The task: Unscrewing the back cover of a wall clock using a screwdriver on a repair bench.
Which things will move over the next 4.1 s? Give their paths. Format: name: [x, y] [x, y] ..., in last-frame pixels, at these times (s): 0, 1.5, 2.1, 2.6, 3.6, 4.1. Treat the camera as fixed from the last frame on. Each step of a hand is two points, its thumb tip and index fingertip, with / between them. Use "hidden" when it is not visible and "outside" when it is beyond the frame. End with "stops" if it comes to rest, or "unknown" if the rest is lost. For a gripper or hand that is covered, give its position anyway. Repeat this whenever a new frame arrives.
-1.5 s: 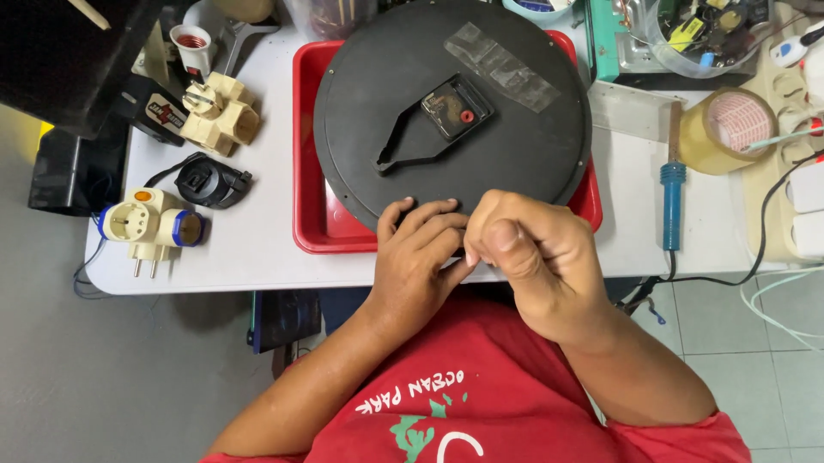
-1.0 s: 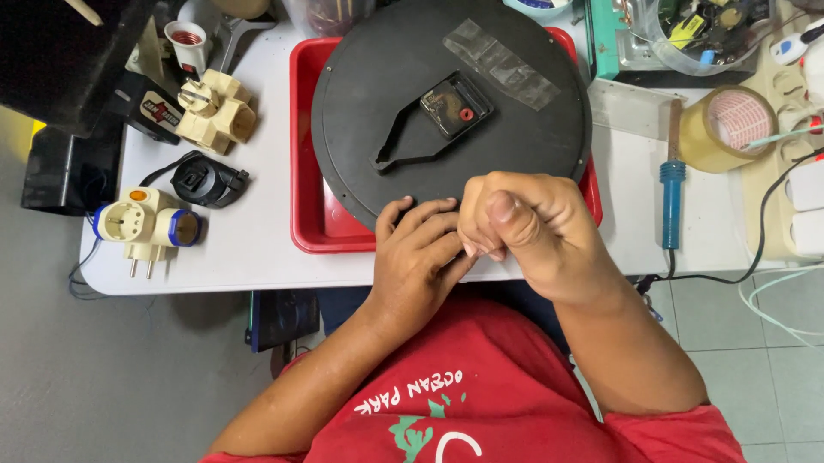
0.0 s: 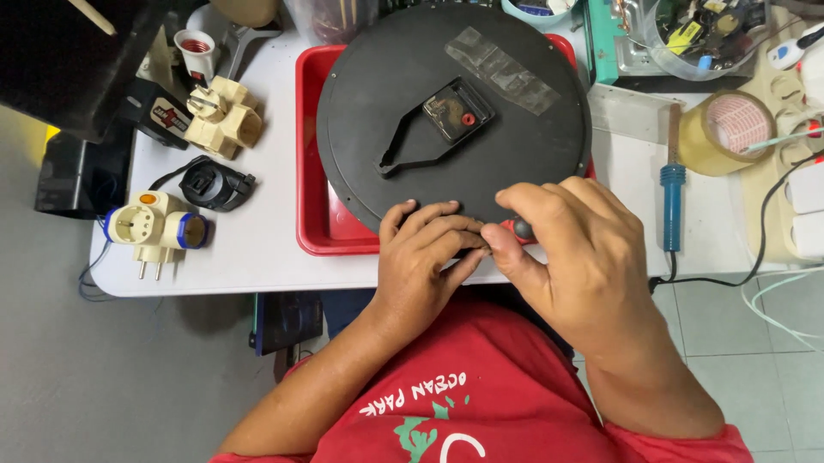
right hand: [488, 228]/[505, 201] [499, 221]/[500, 184] [519, 234]/[499, 193] [512, 229]/[497, 201] [489, 234]/[494, 201] [483, 240]/[505, 212]

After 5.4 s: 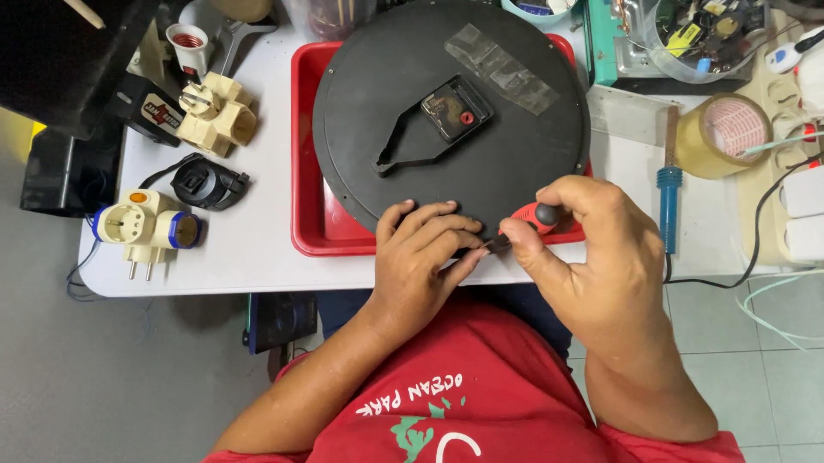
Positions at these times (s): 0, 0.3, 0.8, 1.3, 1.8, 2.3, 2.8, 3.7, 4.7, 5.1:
right hand: [509, 221]/[548, 199] [533, 204]/[521, 175] [521, 205]/[535, 169] [543, 203]/[557, 186] [517, 209]/[537, 184] [554, 208]/[536, 184] [531, 209]/[580, 184] [550, 207]/[548, 182] [544, 221]/[541, 179] [538, 203]/[549, 171]

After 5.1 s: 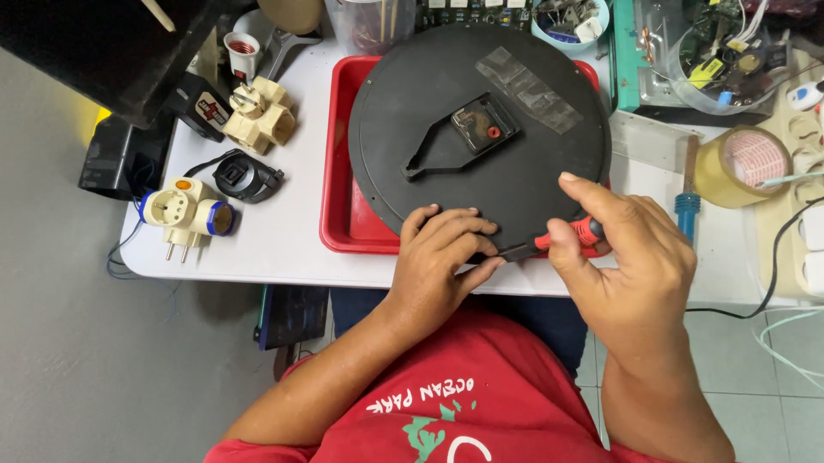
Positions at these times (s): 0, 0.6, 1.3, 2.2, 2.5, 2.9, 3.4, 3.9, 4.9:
red and black screwdriver: [561, 237] [557, 225] [562, 232] [567, 235] [568, 235] [574, 231] [592, 232] [663, 247] [693, 260]
left hand: [501, 258]/[489, 255] [502, 257]/[488, 256] [502, 258]/[489, 257] [502, 257]/[487, 255] [502, 258]/[488, 256] [503, 256]/[488, 255] [504, 260]/[488, 252] [501, 258]/[499, 254] [489, 239]/[475, 232]
right hand: [558, 211]/[570, 182] [543, 226]/[568, 178] [535, 228]/[561, 201] [552, 232]/[560, 205] [557, 230]/[561, 214] [567, 228]/[564, 210] [593, 226]/[587, 210] [689, 234]/[680, 218] [738, 259]/[722, 236]

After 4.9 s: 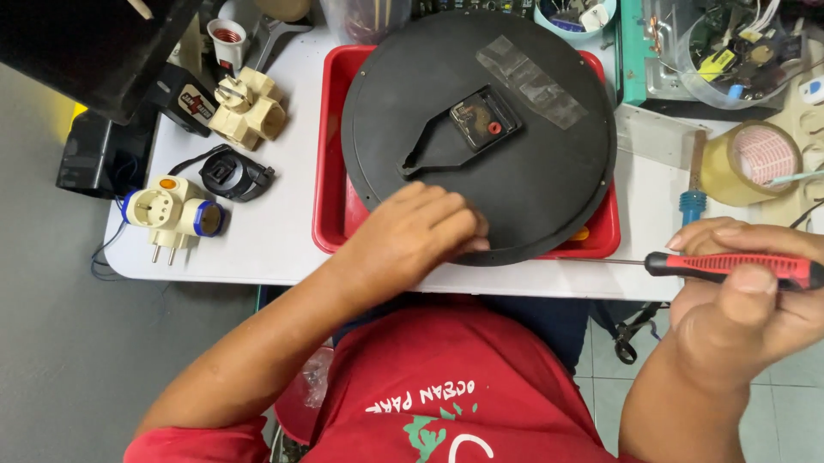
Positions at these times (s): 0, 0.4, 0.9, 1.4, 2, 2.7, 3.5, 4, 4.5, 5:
red and black screwdriver: [702, 266] [712, 259] [697, 248] [706, 254] [715, 231] [663, 157] [665, 186] [647, 207] [640, 236] [634, 228]
left hand: [488, 243]/[473, 235] [327, 47]/[324, 31] [342, 62]/[342, 66] [339, 63]/[334, 67] [343, 183]/[333, 165] [453, 258]/[393, 193] [422, 227]/[372, 170] [378, 182]/[353, 138] [351, 149]/[348, 109] [360, 173]/[331, 135]
right hand: [751, 267]/[732, 241] [777, 255]/[745, 238] [750, 242]/[727, 231] [765, 249]/[737, 236] [759, 212]/[729, 204] [587, 85]/[605, 89] [584, 122]/[610, 129] [576, 152]/[605, 173] [565, 176]/[597, 203] [576, 184]/[603, 159]

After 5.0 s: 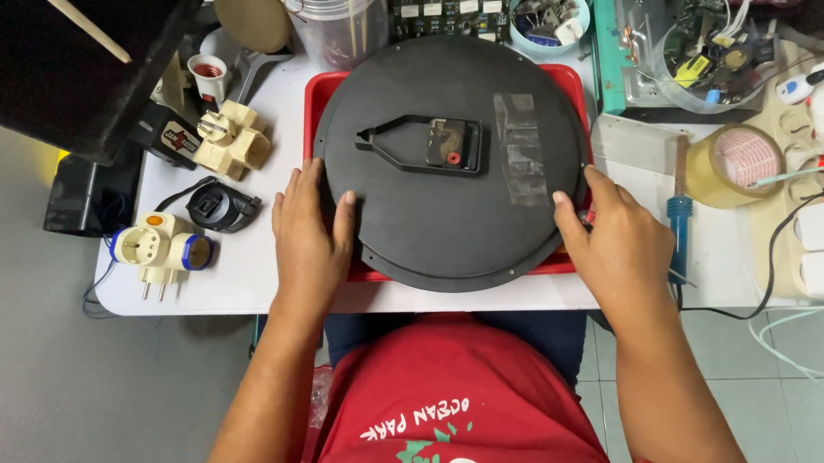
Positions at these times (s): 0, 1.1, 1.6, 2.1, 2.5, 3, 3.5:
red and black screwdriver: [624, 240] [608, 259] [612, 260] [657, 252] [779, 299] [645, 212] [629, 216]
left hand: [348, 199]/[318, 164] [344, 175]/[313, 138] [324, 173]/[307, 140] [305, 179]/[295, 146] [314, 229]/[319, 191] [391, 238]/[415, 210] [499, 306]/[493, 283]
right hand: [563, 200]/[590, 173] [552, 220]/[581, 191] [553, 221]/[581, 190] [620, 237]/[642, 186] [784, 294]/[763, 259] [693, 208]/[664, 186] [681, 202]/[657, 184]

